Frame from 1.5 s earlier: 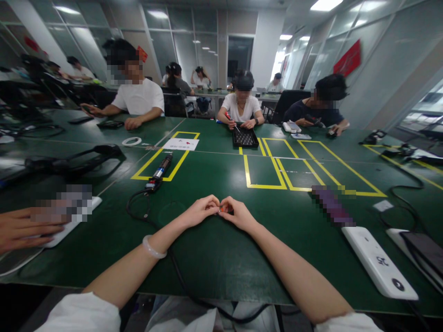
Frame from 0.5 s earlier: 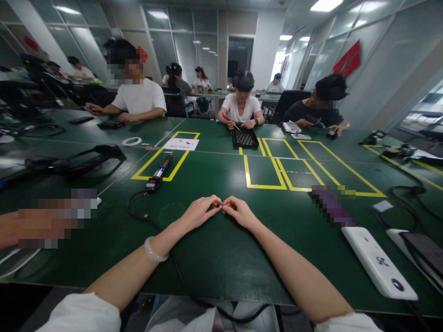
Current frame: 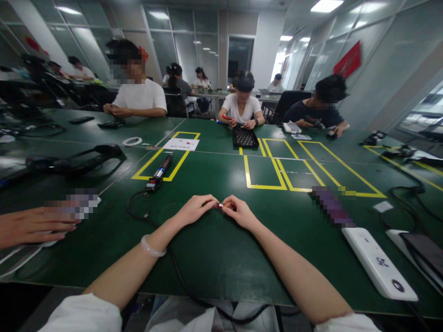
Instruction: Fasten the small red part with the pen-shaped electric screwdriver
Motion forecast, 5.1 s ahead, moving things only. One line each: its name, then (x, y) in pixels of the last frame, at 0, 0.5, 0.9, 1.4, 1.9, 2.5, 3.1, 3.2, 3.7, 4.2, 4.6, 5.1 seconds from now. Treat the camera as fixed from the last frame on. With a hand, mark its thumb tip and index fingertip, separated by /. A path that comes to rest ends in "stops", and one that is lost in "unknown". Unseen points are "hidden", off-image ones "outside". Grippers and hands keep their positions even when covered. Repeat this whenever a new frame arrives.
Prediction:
pen-shaped electric screwdriver: (160, 172) (160, 172) (163, 172) (196, 181) (219, 191) (220, 193) (214, 185) (207, 181) (167, 173) (164, 173) (161, 175) (161, 175)
small red part: (220, 206) (220, 207) (220, 207) (220, 207) (220, 207) (221, 208) hidden hidden hidden hidden (187, 185) (220, 209)
left hand: (216, 202)/(218, 204) (163, 183)/(154, 178) (167, 184)/(158, 181) (196, 196)/(192, 186) (215, 210)/(215, 194) (219, 213)/(218, 194) (212, 202)/(209, 188) (206, 197)/(202, 185) (167, 184)/(161, 177) (162, 186)/(159, 182) (189, 187)/(190, 185) (219, 213)/(227, 197)

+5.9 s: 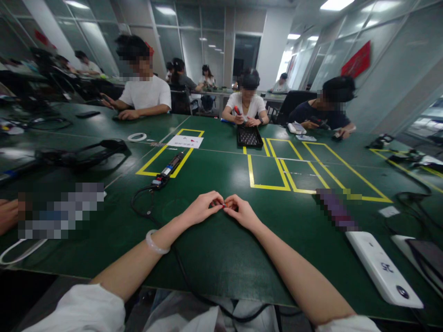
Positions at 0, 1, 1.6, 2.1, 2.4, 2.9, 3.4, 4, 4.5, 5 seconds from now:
pen-shaped electric screwdriver: (167, 172) (167, 172) (168, 171) (179, 173) (198, 178) (227, 192) (227, 193) (229, 193) (225, 188) (187, 173)
left hand: (223, 207)/(224, 206) (205, 188)/(205, 182) (169, 181)/(162, 176) (180, 185)/(174, 179) (197, 193)/(193, 183) (220, 213)/(222, 194) (221, 215)/(223, 195) (224, 212)/(224, 194) (218, 205)/(217, 191) (185, 186)/(180, 178)

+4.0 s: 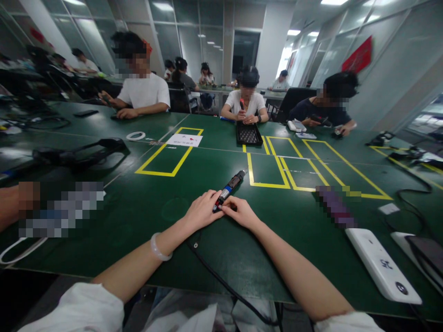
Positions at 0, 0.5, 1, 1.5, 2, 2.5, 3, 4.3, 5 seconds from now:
pen-shaped electric screwdriver: (228, 191) (224, 186) (186, 171) (173, 169) (175, 167) (170, 170) stops
left hand: (223, 211)/(223, 193) (217, 204)/(217, 189) (185, 184)/(179, 177) (173, 182)/(168, 175) (176, 176)/(175, 174) (220, 208)/(222, 204) (222, 207)/(224, 206) (223, 207)/(224, 204) (213, 199)/(214, 193)

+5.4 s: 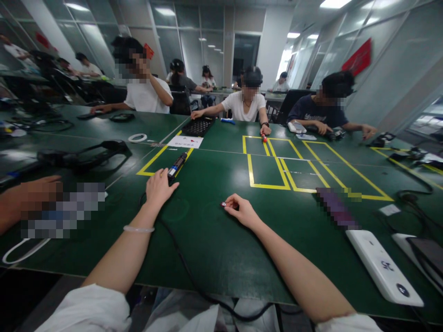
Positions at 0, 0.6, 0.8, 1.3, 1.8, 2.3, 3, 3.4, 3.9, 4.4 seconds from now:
pen-shaped electric screwdriver: (173, 171) (179, 172) (192, 175) (222, 189) (228, 192) (228, 191) (201, 174) (173, 169) (165, 169) (164, 170)
small red part: (224, 205) (223, 205) (223, 206) (223, 205) (225, 207) hidden hidden hidden hidden (211, 193)
left hand: (178, 182)/(170, 170) (182, 186)/(175, 178) (194, 191)/(187, 181) (219, 208)/(218, 194) (221, 214)/(225, 197) (225, 210)/(225, 195) (199, 187)/(194, 177) (174, 179)/(167, 173) (167, 182)/(162, 178) (210, 194)/(213, 193)

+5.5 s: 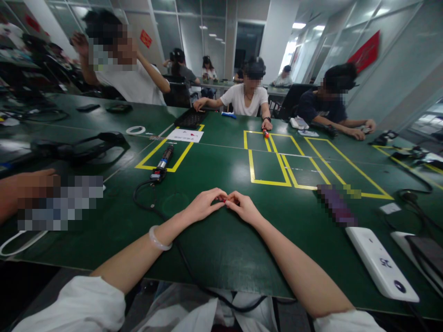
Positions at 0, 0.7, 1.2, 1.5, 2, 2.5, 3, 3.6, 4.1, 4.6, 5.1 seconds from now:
pen-shaped electric screwdriver: (163, 163) (163, 163) (164, 161) (163, 162) (173, 165) (213, 179) (226, 187) (228, 188) (229, 186) (194, 170) (166, 163)
left hand: (226, 204)/(228, 200) (225, 203)/(226, 201) (177, 174)/(171, 164) (166, 174)/(159, 170) (177, 178)/(170, 173) (212, 196)/(209, 181) (220, 208)/(223, 189) (224, 208)/(227, 190) (223, 204)/(224, 187) (194, 182)/(189, 171) (168, 174)/(160, 166)

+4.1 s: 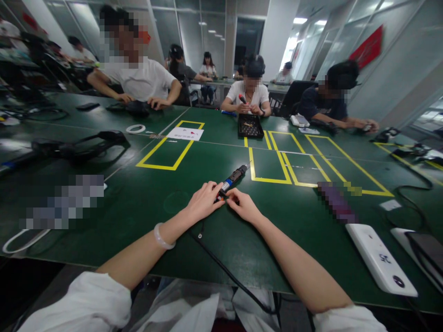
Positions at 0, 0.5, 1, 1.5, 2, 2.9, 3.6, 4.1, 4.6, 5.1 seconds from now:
pen-shaped electric screwdriver: (229, 184) (194, 167) (166, 161) stops
small red part: hidden hidden hidden (170, 167) (226, 199) stops
left hand: (223, 201)/(225, 185) (194, 180)/(189, 169) (169, 172)/(161, 164) (174, 170)/(171, 169) (225, 201)/(230, 188) (225, 199)/(231, 189) (225, 199)/(227, 197) (225, 199)/(227, 196) (225, 199)/(225, 196) (222, 195)/(223, 192)

